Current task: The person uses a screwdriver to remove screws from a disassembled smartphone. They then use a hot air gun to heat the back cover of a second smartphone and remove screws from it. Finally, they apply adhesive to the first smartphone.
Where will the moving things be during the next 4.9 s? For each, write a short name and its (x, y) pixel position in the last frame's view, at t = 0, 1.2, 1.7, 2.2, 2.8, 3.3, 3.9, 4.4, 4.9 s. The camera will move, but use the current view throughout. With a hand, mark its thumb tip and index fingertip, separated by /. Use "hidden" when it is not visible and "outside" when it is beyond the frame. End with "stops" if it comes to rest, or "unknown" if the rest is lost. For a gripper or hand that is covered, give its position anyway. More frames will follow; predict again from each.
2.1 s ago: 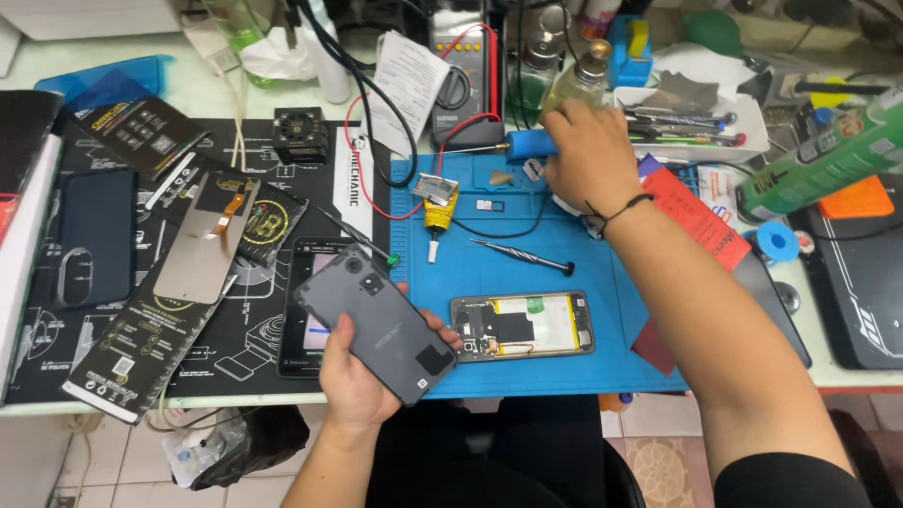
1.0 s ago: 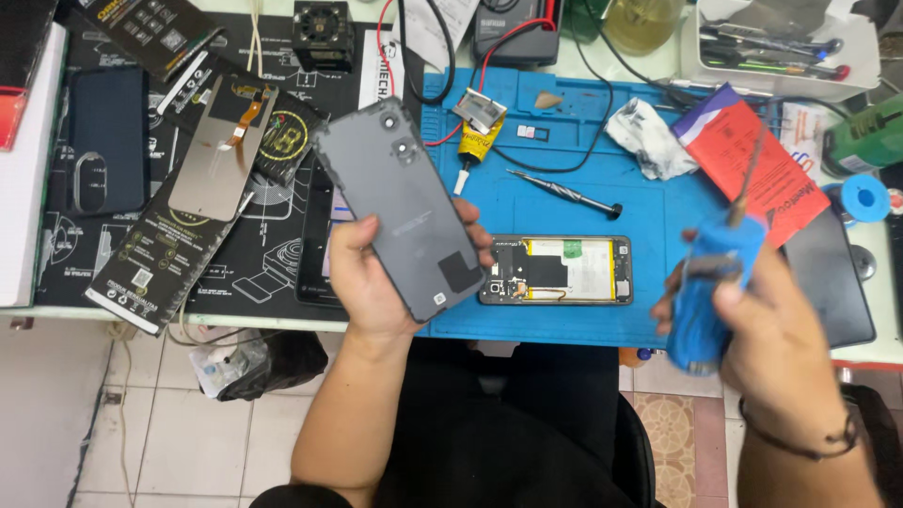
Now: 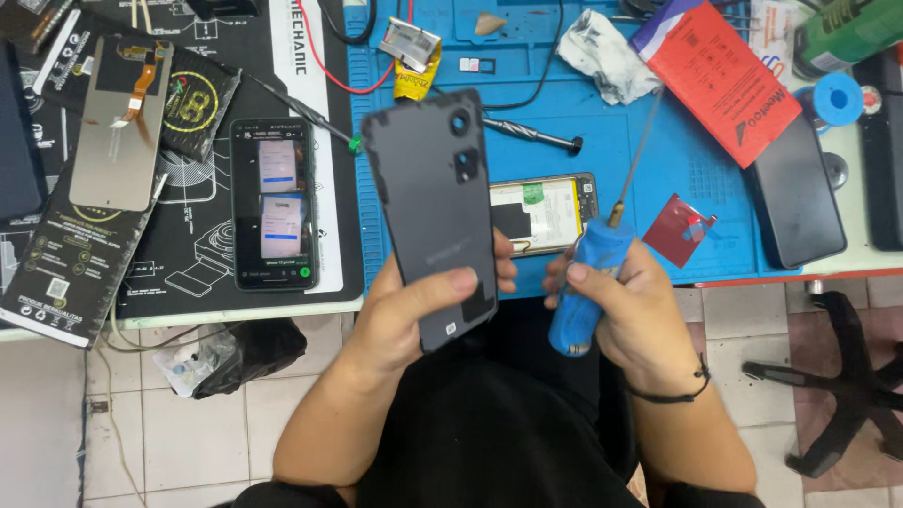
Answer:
dark gray phone back cover: (430, 219) (353, 231) (353, 232) (338, 234) (311, 176) (336, 160) (356, 170) (366, 176) (341, 192)
blue rotary tool with metal shaft: (591, 282) (617, 73) (585, 89) outside (647, 254) (571, 367) (535, 362) (521, 370) (504, 376)
small razor blade: hidden (568, 119) (567, 126) (534, 22) (527, 26) stops
left hand: (457, 274)/(486, 233) (373, 265)/(402, 226) (372, 260)/(398, 224) (340, 241)/(398, 222) (261, 183)/(362, 147) (243, 180)/(394, 140) (275, 178)/(427, 167) (288, 189)/(439, 172) (283, 243)/(433, 187)
right hand: (579, 268)/(577, 249) (586, 120)/(598, 97) (572, 127)/(580, 82) (550, 17)/outside (668, 224)/(601, 187) (551, 374)/(557, 307) (528, 388)/(513, 318) (511, 399)/(500, 327) (494, 403)/(484, 328)

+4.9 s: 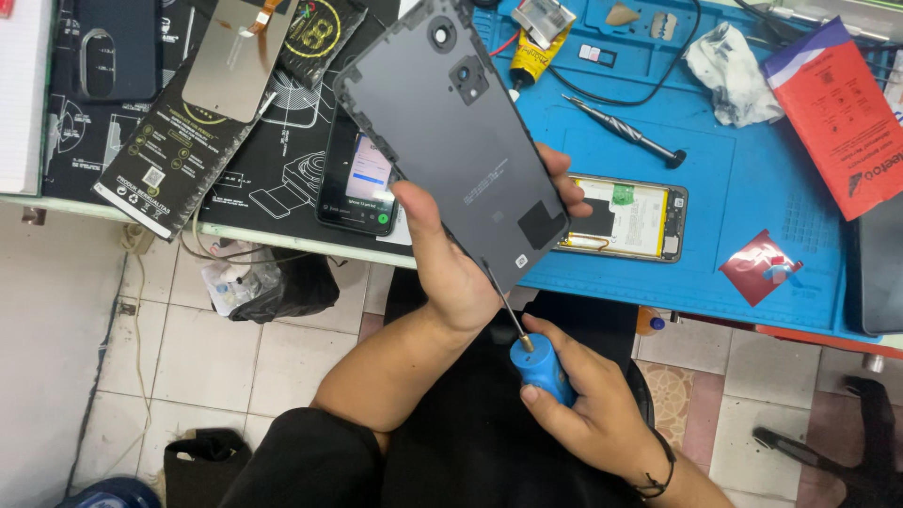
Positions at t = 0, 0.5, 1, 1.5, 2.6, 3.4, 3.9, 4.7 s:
dark gray phone back cover: (451, 148) (433, 146) (440, 153) (479, 179) (393, 154) (396, 169) (401, 168) (438, 195)
blue rotary tool with metal shaft: (542, 370) (533, 373) (569, 388) (582, 353) (541, 357) (542, 367) (548, 380) (541, 372)
left hand: (386, 184)/(539, 164) (360, 194)/(503, 124) (431, 183)/(506, 119) (528, 247)/(533, 133) (354, 168)/(435, 114) (369, 196)/(444, 124) (380, 198)/(449, 112) (429, 234)/(499, 152)
right hand: (526, 393)/(532, 319) (518, 399)/(526, 321) (557, 401)/(544, 324) (593, 349)/(557, 282) (522, 376)/(532, 303) (523, 386)/(535, 311) (529, 400)/(541, 322) (521, 392)/(533, 314)

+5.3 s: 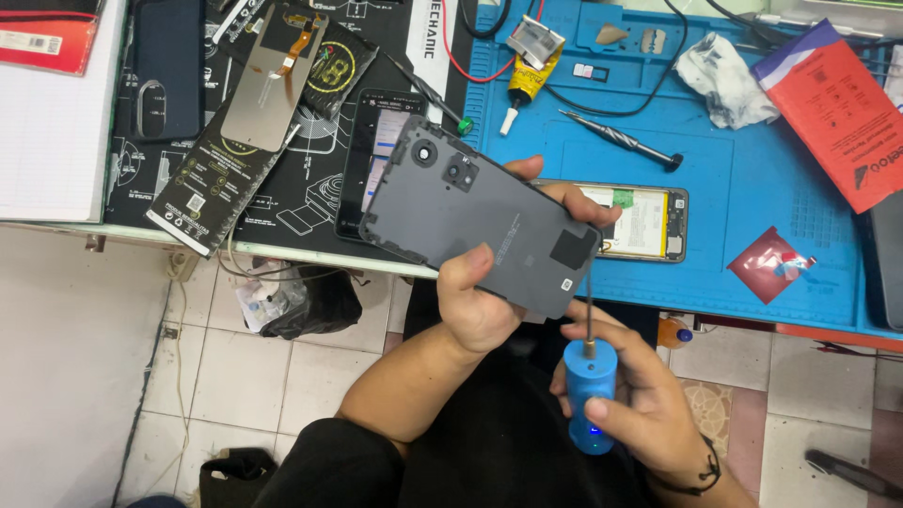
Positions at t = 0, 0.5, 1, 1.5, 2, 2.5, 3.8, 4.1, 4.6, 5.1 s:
dark gray phone back cover: (480, 216) (485, 204) (474, 191) (498, 203) (538, 233) (526, 225) (551, 258) (565, 259) (559, 247) (564, 244)
blue rotary tool with metal shaft: (591, 391) (596, 353) (571, 362) (563, 366) (559, 368) (567, 374) (571, 374) (572, 373) (556, 384) (556, 389)
left hand: (486, 244)/(543, 170) (386, 199)/(474, 146) (338, 195)/(440, 134) (377, 214)/(476, 144) (440, 241)/(547, 176) (427, 232)/(514, 157) (422, 218)/(545, 198) (477, 253)/(528, 210) (482, 239)/(519, 208) (460, 215)/(528, 208)
right hand: (575, 395)/(559, 322) (588, 356)/(581, 282) (554, 383)/(559, 309) (544, 389)/(550, 315) (542, 392)/(548, 319) (548, 398)/(556, 323) (555, 401)/(553, 331) (553, 401)/(554, 328) (540, 411)/(539, 336) (541, 416)/(534, 343)

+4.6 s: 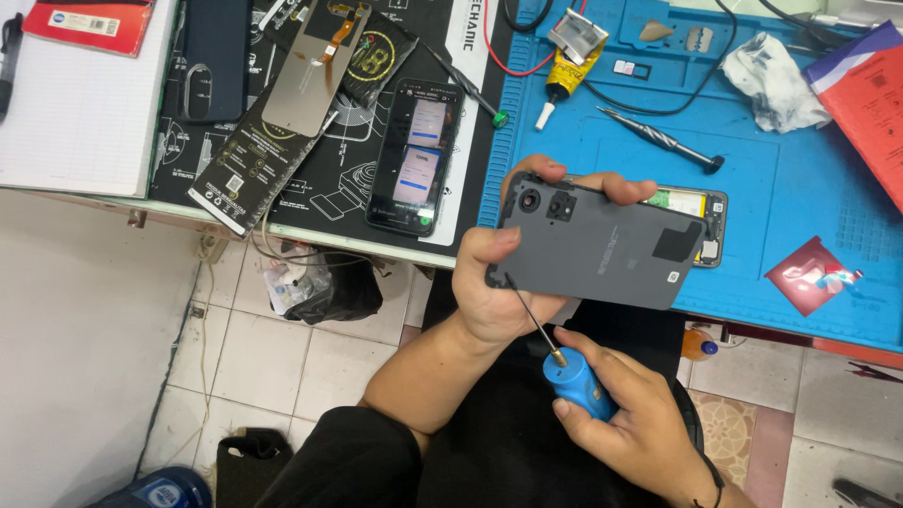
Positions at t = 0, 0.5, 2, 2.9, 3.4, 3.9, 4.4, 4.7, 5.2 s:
dark gray phone back cover: (593, 241) (598, 238) (543, 198) (546, 207) (545, 215) (573, 231) (614, 258) (619, 253) (626, 238)
blue rotary tool with metal shaft: (577, 384) (577, 389) (556, 412) (555, 413) (556, 409) (567, 411) (583, 401) (662, 368) (696, 284)
left hand: (513, 229)/(553, 200) (492, 205)/(563, 201) (495, 237)/(495, 185) (502, 252)/(503, 203) (509, 265)/(511, 215) (504, 248)/(519, 214) (525, 251)/(540, 226) (539, 252)/(552, 214) (552, 203)/(648, 261)
right hand: (559, 410)/(562, 334) (560, 415)/(557, 341) (542, 439)/(536, 362) (542, 442)/(536, 358) (545, 439)/(536, 358) (545, 435)/(537, 372) (560, 415)/(565, 368) (647, 362)/(648, 303) (666, 315)/(661, 256)

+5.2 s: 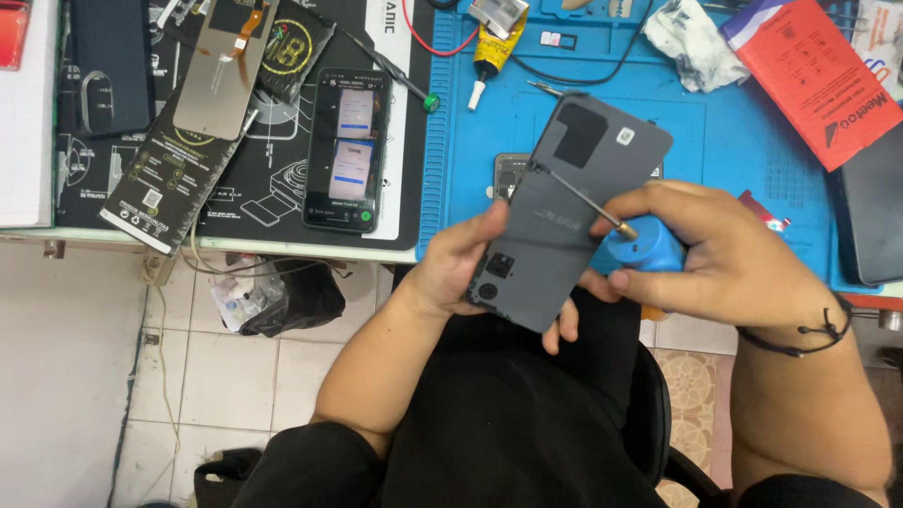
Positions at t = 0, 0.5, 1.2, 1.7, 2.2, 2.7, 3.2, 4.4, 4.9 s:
dark gray phone back cover: (567, 212) (458, 123) (456, 133) (462, 136) (455, 137) (458, 146) (467, 150) (469, 110) (457, 108)
blue rotary tool with metal shaft: (639, 248) (629, 337) (598, 341) (581, 352) (573, 363) (576, 363) (573, 370) (594, 364) (587, 381)
left hand: (492, 184)/(591, 231) (378, 114)/(515, 133) (381, 140)/(525, 152) (386, 149)/(536, 164) (375, 158)/(537, 183) (384, 169)/(554, 195) (384, 164)/(552, 198) (501, 127)/(493, 123) (506, 149)/(493, 140)
right hand: (615, 282)/(604, 225) (613, 364)/(609, 280) (581, 359)/(583, 286) (566, 371)/(567, 296) (557, 384)/(556, 309) (559, 384)/(563, 307) (556, 390)/(560, 312) (593, 347)/(574, 288) (584, 361)/(576, 299)

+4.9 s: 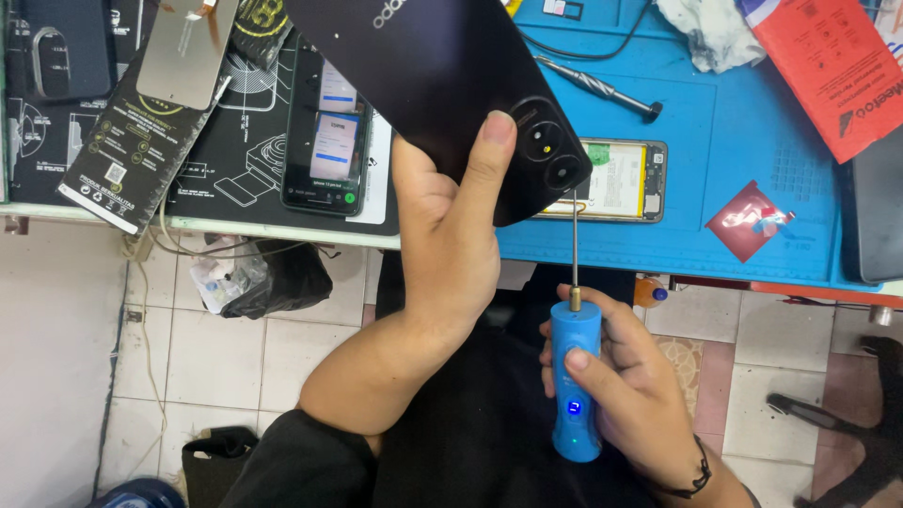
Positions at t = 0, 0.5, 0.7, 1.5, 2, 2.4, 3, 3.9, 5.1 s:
dark gray phone back cover: (444, 85) (445, 90) (446, 96) (448, 111) (459, 108) (457, 113) (461, 123) (470, 135) (456, 85)
blue rotary tool with metal shaft: (576, 375) (569, 373) (566, 373) (562, 375) (560, 378) (561, 377) (569, 373) (577, 376) (621, 353)
left hand: (498, 133)/(485, 121) (490, 137)/(482, 111) (487, 136)/(481, 109) (475, 149)/(481, 112) (480, 148)/(493, 123) (475, 155)/(493, 128) (472, 165)/(488, 140) (484, 191)/(498, 161) (477, 107)/(452, 68)
right hand: (573, 356)/(567, 291) (564, 359)/(565, 295) (562, 359)/(564, 295) (560, 364)/(563, 300) (555, 370)/(559, 302) (555, 371)/(562, 303) (565, 370)/(573, 300) (572, 373)/(576, 302) (617, 333)/(601, 270)

